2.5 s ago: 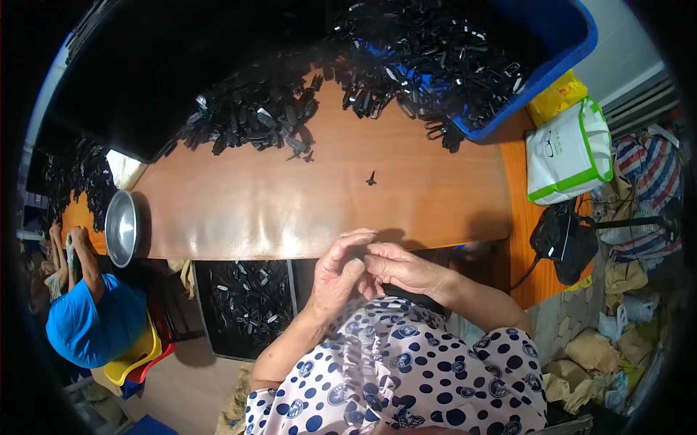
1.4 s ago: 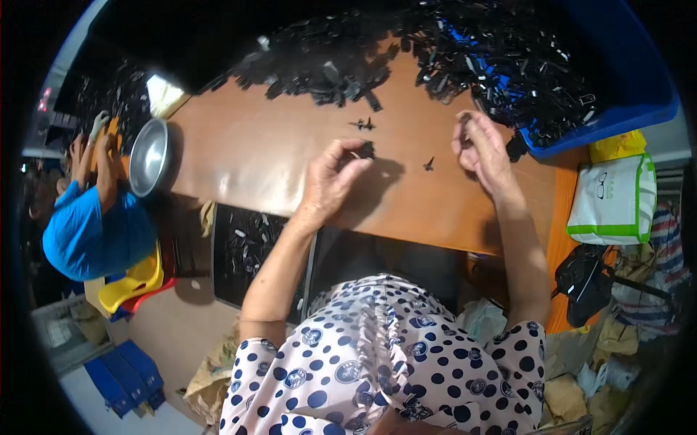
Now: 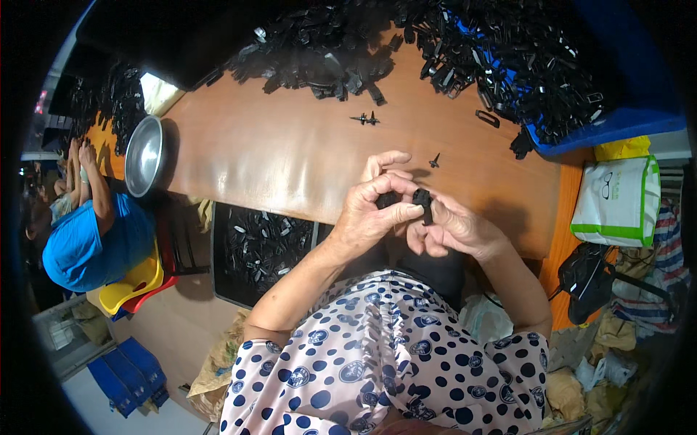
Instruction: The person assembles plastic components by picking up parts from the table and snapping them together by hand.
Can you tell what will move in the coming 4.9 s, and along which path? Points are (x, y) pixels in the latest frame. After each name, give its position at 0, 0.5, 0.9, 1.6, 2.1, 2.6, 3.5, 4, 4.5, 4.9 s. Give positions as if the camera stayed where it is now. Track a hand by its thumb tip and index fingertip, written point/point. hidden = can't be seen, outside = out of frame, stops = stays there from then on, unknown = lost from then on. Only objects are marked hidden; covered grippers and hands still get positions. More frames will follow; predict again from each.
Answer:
small black cross-shaped plastic piece: (435, 161) (435, 161) (407, 156) (317, 174) stops
black plastic clip body: (376, 95) (376, 95) (376, 95) (376, 95) (376, 95) (367, 125) (347, 202) (377, 231) (407, 213) (406, 174)
black plastic clip frame: (488, 119) (488, 119) (488, 119) (487, 112) (453, 113) (432, 136) (368, 205) (387, 232) (419, 228) hidden
left hand: (419, 211)/(415, 195) (417, 173)/(416, 168) (392, 136)/(385, 119) (315, 189)/(310, 187) (319, 151)/(324, 135) (340, 103)/(337, 87) (351, 209)/(347, 191) (376, 238)/(373, 224) (403, 225)/(405, 212) (400, 170)/(410, 172)
right hand: (423, 209)/(403, 198) (422, 204)/(411, 192) (421, 155)/(416, 132) (489, 118)/(492, 106) (458, 118)/(458, 114) (334, 160)/(327, 152) (373, 206)/(373, 190) (395, 229)/(399, 224) (422, 213)/(380, 205) (402, 189)/(388, 187)

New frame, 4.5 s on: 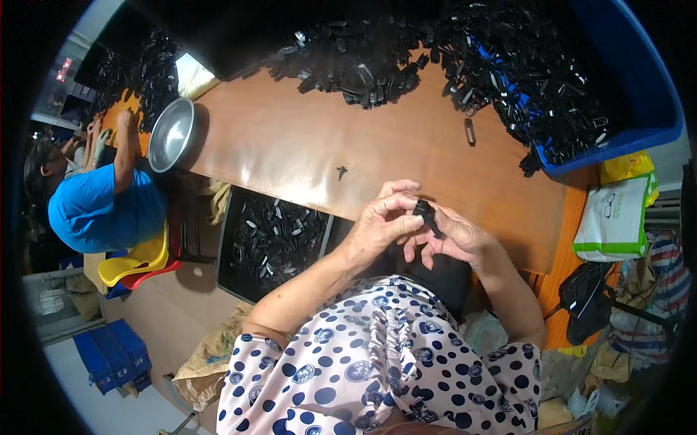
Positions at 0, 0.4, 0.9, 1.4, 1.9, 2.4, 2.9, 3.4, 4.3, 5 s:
black plastic clip body: (424, 211) (424, 178) hidden hidden hidden hidden hidden hidden hidden hidden
black plastic clip frame: (470, 132) (470, 132) (462, 133) (467, 165) (437, 195) (437, 209) (444, 212) hidden hidden hidden
black plastic clip body: hidden hidden hidden (356, 111) (409, 182) (425, 204) (435, 210) (446, 160) (427, 148) hidden
left hand: (419, 222)/(422, 210) (420, 172)/(428, 176) (345, 88)/(337, 98) (355, 101)/(352, 108) (411, 194)/(414, 176) (422, 212)/(431, 194) (435, 223)/(437, 208) (453, 165)/(461, 151) (437, 146)/(439, 137) (274, 167)/(265, 145)
right hand: (438, 211)/(399, 203) (420, 192)/(406, 190) (461, 137)/(469, 125) (466, 174)/(468, 155) (446, 193)/(440, 184) (446, 206)/(443, 201) (450, 212)/(445, 212) (456, 162)/(433, 168) (435, 157)/(436, 154) (475, 116)/(474, 104)

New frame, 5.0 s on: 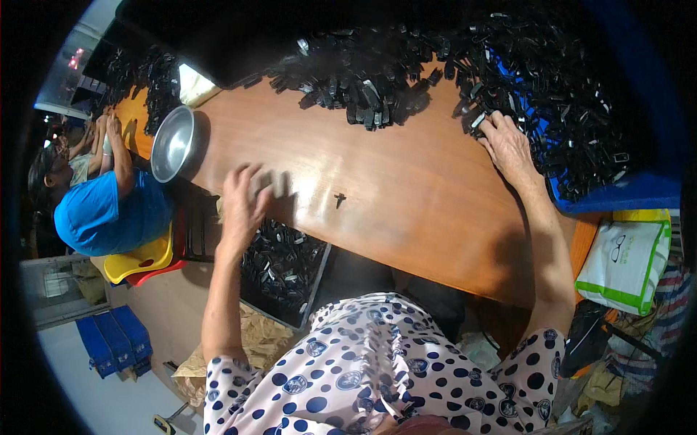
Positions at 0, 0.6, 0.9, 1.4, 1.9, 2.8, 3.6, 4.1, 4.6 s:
black plastic clip frame: hidden (469, 165) (476, 195) (437, 228) (443, 236) (454, 253) (452, 259) (426, 261) (425, 271)
black plastic clip body: hidden hidden (369, 177) (385, 192) (400, 206) (444, 245) (442, 254) (418, 257) (418, 261)
bunch of black plastic clip bodies: (370, 111) (375, 127) (336, 136) stops
left hand: (271, 188)/(262, 165) (408, 176)/(410, 143) (349, 187)/(349, 158) (368, 181)/(362, 174) (400, 205)/(411, 185) (437, 251)/(446, 239) (438, 261)/(445, 247) (416, 264)/(423, 250) (412, 274)/(418, 258)
right hand: (487, 140)/(487, 128) (472, 172)/(477, 171) (474, 199)/(479, 189) (441, 233)/(442, 220) (428, 237)/(426, 223) (457, 257)/(456, 250) (463, 260)/(463, 255) (433, 262)/(434, 258) (429, 260)/(416, 250)

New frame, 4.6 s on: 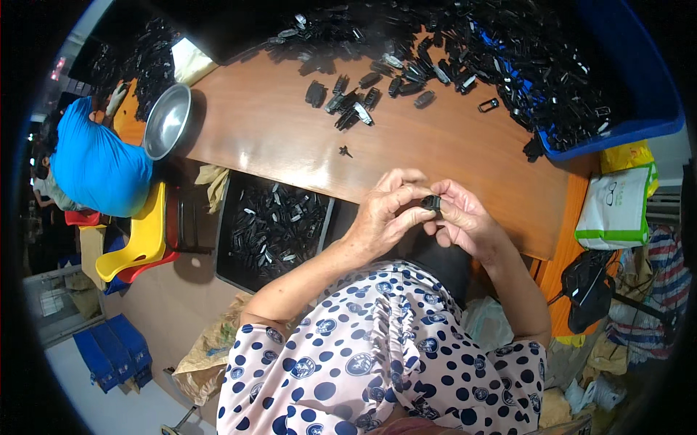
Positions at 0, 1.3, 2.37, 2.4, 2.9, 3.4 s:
black plastic clip frame: (489, 105) (436, 154) (421, 203) (421, 205) (440, 186) hidden
black plastic clip body: hidden (368, 145) (411, 202) (413, 203) (433, 171) (347, 137)
left hand: (426, 215)/(431, 197) (373, 155)/(370, 147) (411, 208)/(411, 193) (412, 209)/(412, 194) (431, 186)/(430, 171) (360, 129)/(361, 124)
right hand: (441, 198)/(426, 193) (442, 139)/(432, 135) (430, 202)/(430, 199) (431, 204)/(430, 202) (447, 170)/(412, 172) (464, 88)/(468, 83)

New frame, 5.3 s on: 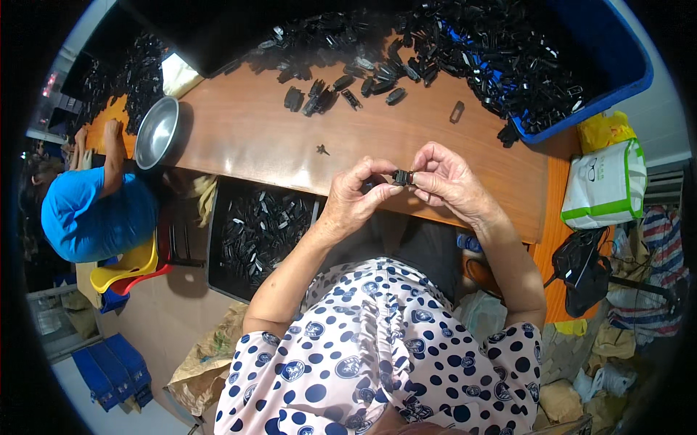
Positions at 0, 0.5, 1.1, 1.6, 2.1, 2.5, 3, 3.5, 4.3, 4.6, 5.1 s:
black plastic clip body: (399, 177) (392, 194) (396, 198) hidden hidden hidden hidden hidden hidden hidden hidden
black plastic clip frame: (411, 178) (400, 195) (401, 214) hidden hidden hidden hidden hidden hidden hidden hidden
black plastic clip frame: (456, 112) (456, 112) (456, 112) (456, 112) (453, 108) (455, 127) (431, 148) (418, 160) (434, 191) (441, 203) hidden
black plastic clip body: (395, 96) (395, 96) (395, 96) (395, 96) (395, 96) (401, 98) (390, 142) (404, 162) (401, 182) (429, 190) hidden
left hand: (395, 186)/(394, 167) (393, 202)/(392, 188) (392, 207)/(396, 190) (333, 150)/(325, 145) (295, 157)/(288, 152) (386, 108)/(402, 103) (390, 152)/(383, 149) (396, 172)/(401, 153) (400, 193)/(403, 183) (420, 194)/(426, 190) (359, 114)/(359, 117)
right hand: (416, 176)/(417, 168) (405, 193)/(409, 191) (401, 200)/(376, 205) (436, 133)/(443, 123) (457, 119)/(454, 103) (452, 131)/(453, 125) (432, 151)/(437, 142) (421, 165)/(424, 153) (412, 189)/(399, 183) (444, 193)/(406, 188) (433, 125)/(433, 119)

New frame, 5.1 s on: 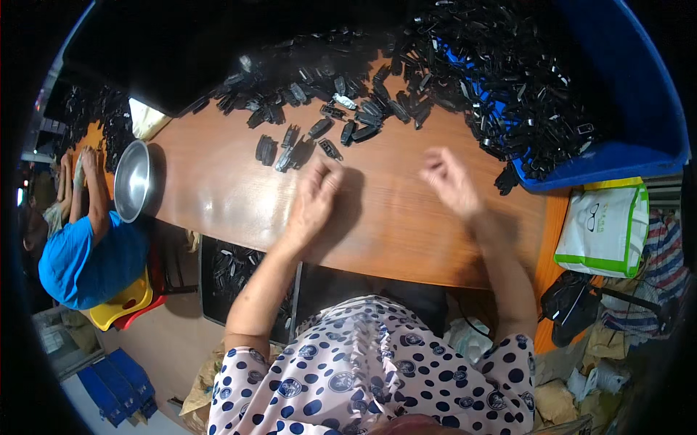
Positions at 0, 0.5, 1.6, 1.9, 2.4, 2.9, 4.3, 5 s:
black plastic clip body: (330, 150) hidden (382, 246) (383, 248) (389, 249) (400, 215) hidden hidden
black plastic clip frame: hidden hidden (399, 246) (396, 245) (399, 248) (410, 231) hidden hidden
black plastic clip body: hidden hidden (352, 131) (352, 131) (352, 131) (352, 131) (352, 131) (346, 151)
left hand: (340, 172)/(341, 174) (337, 153)/(327, 142) (379, 254)/(384, 236) (379, 252)/(385, 237) (392, 257)/(393, 243) (396, 223)/(401, 214) (273, 240)/(274, 227) (348, 160)/(342, 136)
right hand: (425, 171)/(426, 161) (433, 120)/(436, 110) (410, 247)/(408, 235) (407, 245)/(405, 235) (406, 244)/(404, 244) (411, 224)/(382, 219) (439, 116)/(434, 104) (426, 151)/(429, 146)

